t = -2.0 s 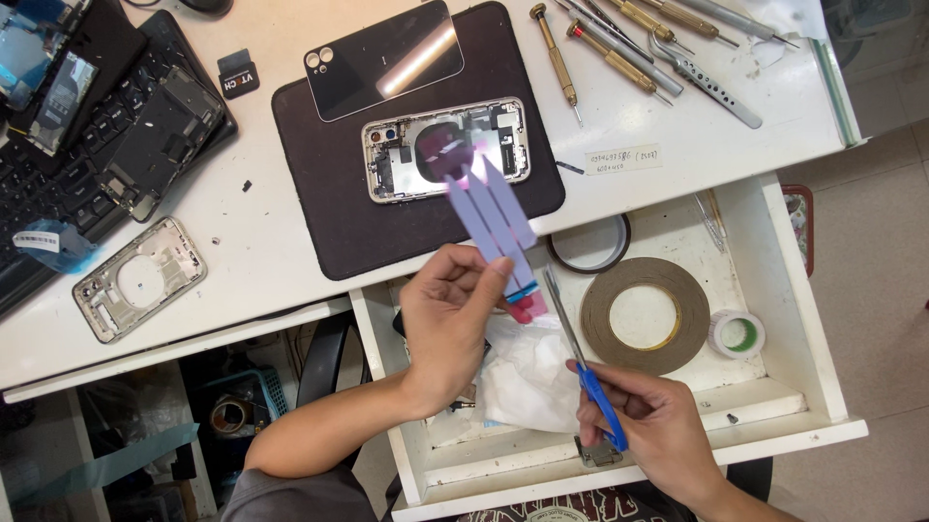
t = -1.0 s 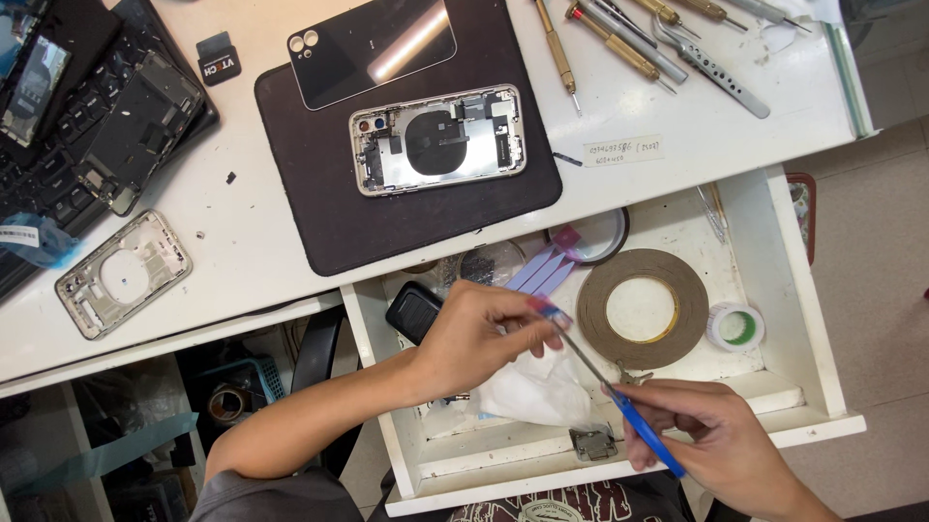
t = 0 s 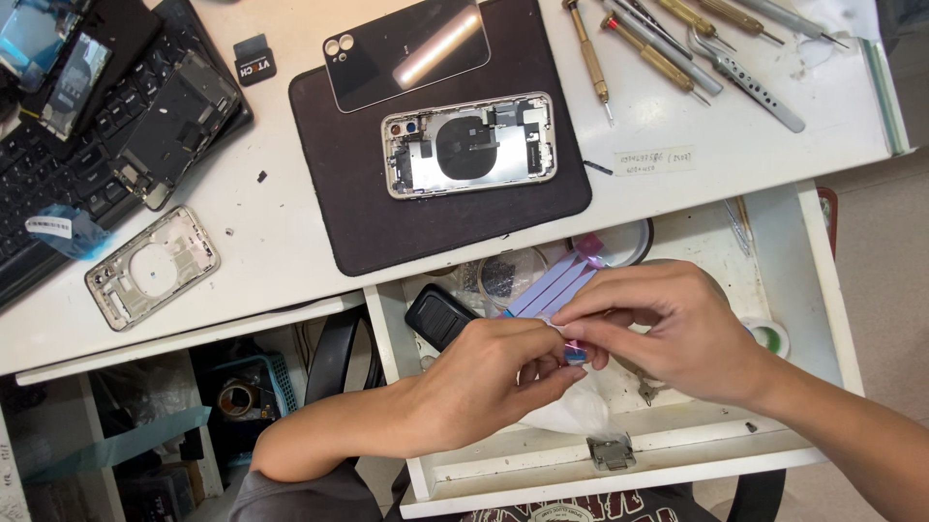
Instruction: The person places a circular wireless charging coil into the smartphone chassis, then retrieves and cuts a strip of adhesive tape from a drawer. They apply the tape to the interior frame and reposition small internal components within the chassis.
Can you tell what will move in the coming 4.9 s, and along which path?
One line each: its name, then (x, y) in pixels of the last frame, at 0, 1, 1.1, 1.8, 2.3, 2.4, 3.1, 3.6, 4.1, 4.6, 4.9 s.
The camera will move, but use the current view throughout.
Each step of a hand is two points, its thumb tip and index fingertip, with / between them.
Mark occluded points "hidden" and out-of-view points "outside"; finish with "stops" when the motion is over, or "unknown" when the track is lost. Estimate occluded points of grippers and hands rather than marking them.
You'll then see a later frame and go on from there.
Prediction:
small blue adhesive piece: (575, 352) (569, 318) (570, 318) (573, 311) (591, 305) (590, 310) (583, 346) (580, 331) (577, 329) (609, 358) (594, 257)
pink backing film: (572, 344) (572, 311) (577, 308) (580, 302) (584, 313) (584, 316) (589, 331) (570, 339) (576, 342) (535, 314) (430, 295)
left hand: (574, 377)/(567, 363) (561, 350)/(565, 328) (557, 344)/(554, 320) (552, 343)/(559, 321) (510, 365)/(527, 338) (514, 360)/(517, 329) (556, 349)/(567, 336) (556, 339)/(560, 324) (555, 339)/(569, 307) (516, 320)/(511, 300) (415, 297)/(402, 287)
right hand: (577, 329)/(558, 311) (593, 311)/(573, 299) (599, 307)/(576, 294) (599, 299)/(580, 284) (619, 297)/(597, 285) (617, 306)/(597, 292) (606, 321)/(584, 306) (606, 347)/(581, 315) (596, 341)/(583, 316) (639, 362)/(633, 341) (629, 282)/(620, 252)

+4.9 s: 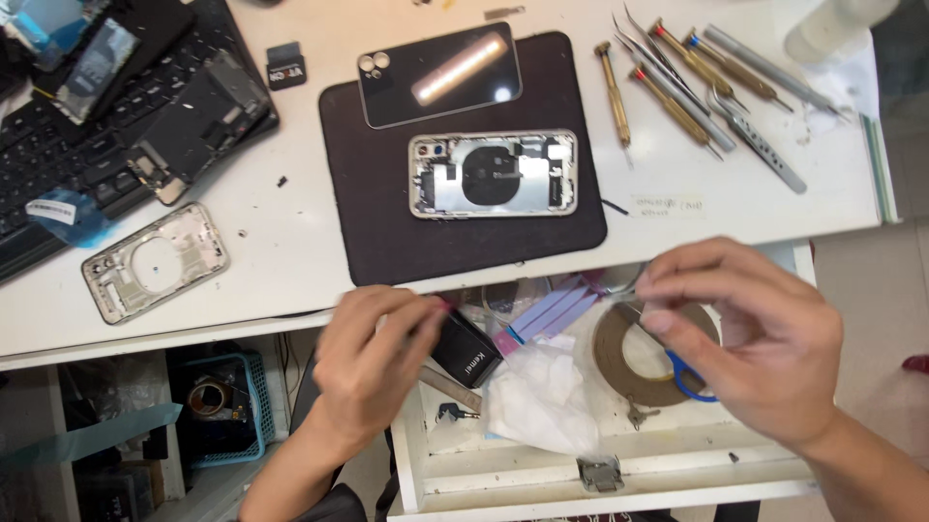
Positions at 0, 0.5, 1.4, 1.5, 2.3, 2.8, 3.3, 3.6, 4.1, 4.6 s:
small blue adhesive piece: (624, 293) (451, 149) (431, 166) (431, 164) (427, 160) (442, 167) (431, 168) (432, 166) (446, 165) (438, 162)
pink backing film: (443, 307) (333, 250) (325, 247) stops
left hand: (433, 310)/(425, 300) (374, 249)/(351, 206) (420, 230)/(408, 203) (421, 232)/(408, 204) (414, 233)/(407, 210) (410, 236)/(406, 212) stops
right hand: (656, 321)/(652, 292) (471, 150)/(462, 131) (447, 160)/(435, 147) (445, 162)/(432, 149) (445, 159)/(429, 141) (454, 161)/(446, 151) (444, 166)/(432, 158) (445, 164)/(432, 156) (466, 171)/(452, 161) (456, 174)/(448, 155)

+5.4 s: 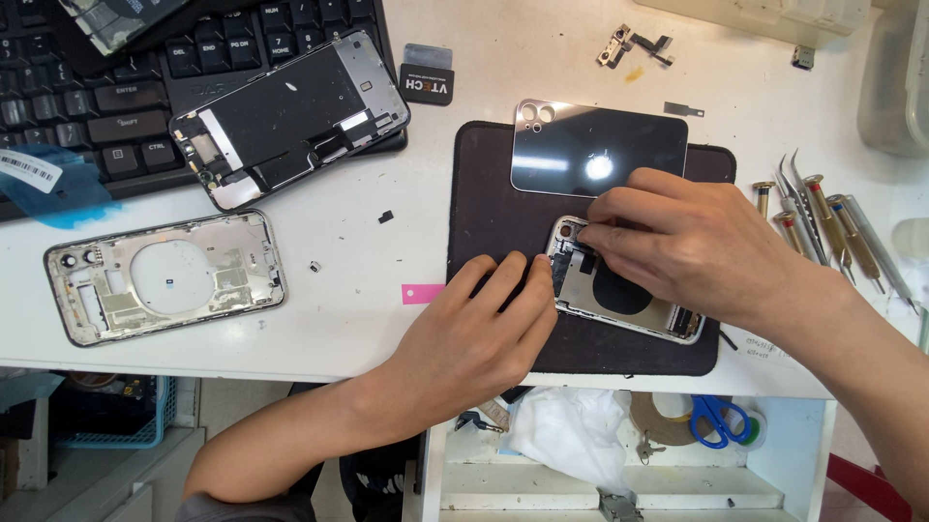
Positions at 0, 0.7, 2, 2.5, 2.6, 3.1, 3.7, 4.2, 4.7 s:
small blue adhesive piece: (578, 233) (586, 234) (572, 241) (573, 234) (573, 233) (573, 227) (696, 365) (672, 435) (793, 403)
white desk drawer: (627, 458) (627, 458) (627, 458) (627, 458) (627, 458) (627, 458) (627, 458) (620, 447) (633, 427)
left hand: (529, 317)/(539, 290) (531, 321)/(565, 276) (531, 317)/(549, 284) (528, 317)/(546, 284) (528, 319)/(543, 286) (528, 316)/(542, 282) (546, 313)/(555, 273) outside (563, 497)/(572, 464)
right hand: (601, 254)/(588, 233) (602, 243)/(604, 224) (585, 248)/(591, 235) (585, 251)/(577, 229) (585, 250)/(577, 228) (586, 234)/(589, 219) (716, 373)/(709, 364) (689, 456)/(690, 437) (816, 422)/(809, 410)

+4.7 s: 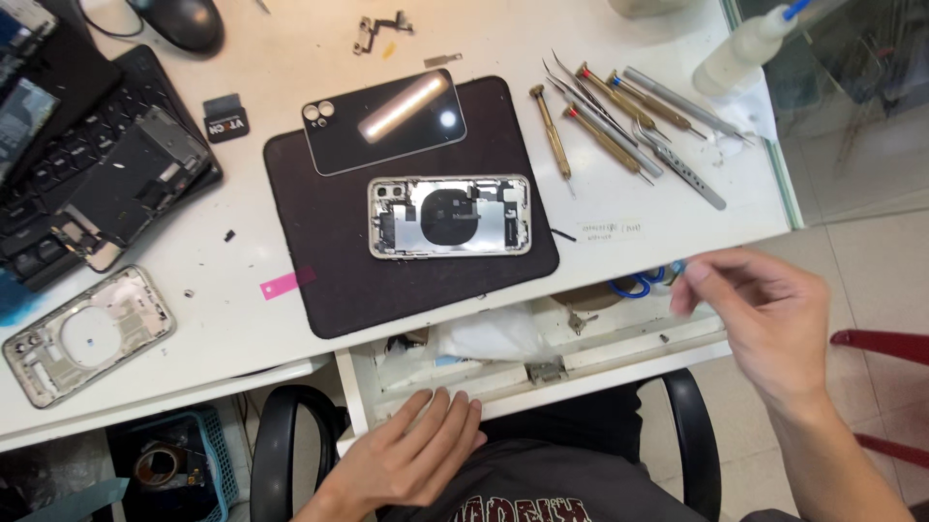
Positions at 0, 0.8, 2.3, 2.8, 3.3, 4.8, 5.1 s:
small blue adhesive piece: (678, 268) (622, 208) stops
white desk drawer: (544, 352) (538, 323) stops
black rear camera module: hidden outside hidden hidden (468, 45) (483, 204) (491, 202)
left hand: (482, 436)/(474, 402) (364, 180)/(355, 135) outside outside (446, 36)/(436, 33) (446, 279)/(405, 221) (411, 284)/(377, 205)
right hand: (690, 276)/(683, 267) (681, 199)/(695, 185) (617, 106)/(623, 98) (620, 118)/(622, 101) (534, 102)/(535, 65) (496, 230)/(485, 218) (514, 221)/(519, 210)

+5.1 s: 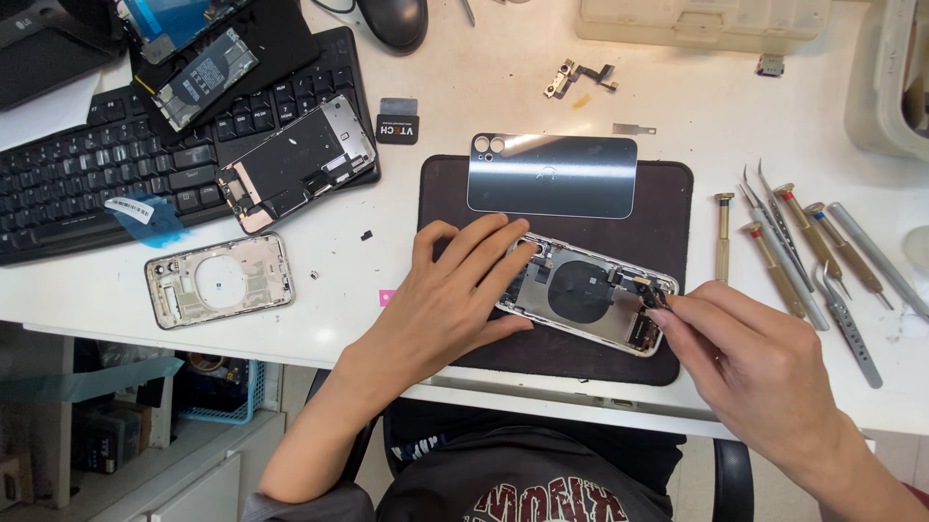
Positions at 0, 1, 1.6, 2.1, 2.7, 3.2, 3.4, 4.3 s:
phone chassis with charging coil: (584, 293) (601, 294) (601, 297) (604, 296) (601, 298) (585, 289) stops
black rear camera module: (649, 294) (541, 263) (539, 266) (538, 261) (541, 266) (535, 256) (537, 243) (537, 243)
left hand: (526, 331)/(527, 248) (536, 333)/(529, 273) (529, 332)/(524, 269) (532, 327)/(514, 250) (525, 327)/(516, 250) (488, 323)/(476, 249) (364, 276)/(344, 232) (479, 272)/(470, 221)
right hand: (662, 318)/(672, 307) (590, 265)/(559, 228) (587, 267)/(559, 228) (595, 285)/(552, 237) (566, 301)/(540, 254) (565, 283)/(542, 243) (593, 287)/(578, 224) (599, 79)/(604, 59)

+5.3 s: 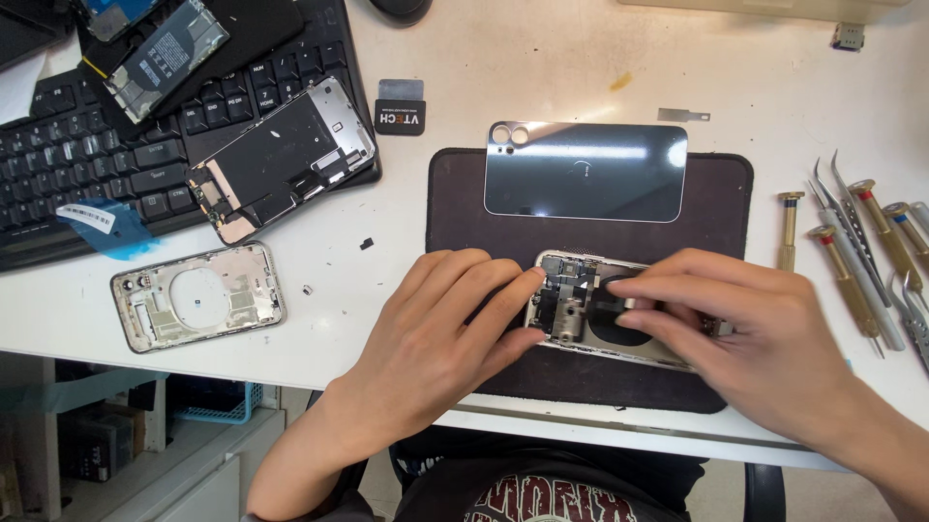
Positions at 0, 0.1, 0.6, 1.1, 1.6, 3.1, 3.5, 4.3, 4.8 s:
front camera flex assembly: (598, 312) (627, 311) (667, 294) (666, 289) (686, 239) (676, 195) stops
perforated curved steel tweezers: (915, 319) (915, 319) (915, 319) (915, 319) (915, 319) (915, 319) (915, 319) outside outside
left hand: (539, 342)/(535, 271) (537, 332)/(548, 273) (525, 270)/(514, 278) (530, 275)/(519, 269) (523, 301)/(527, 265) (544, 344)/(579, 237) (547, 345)/(569, 220) (570, 375)/(576, 256) (561, 374)/(556, 263)
right hand: (639, 328)/(616, 289) (675, 330)/(654, 291) (716, 311)/(704, 275) (712, 314)/(701, 276) (736, 264)/(732, 231) (605, 283)/(595, 262) (602, 292)/(592, 273) (915, 302)/outside outside

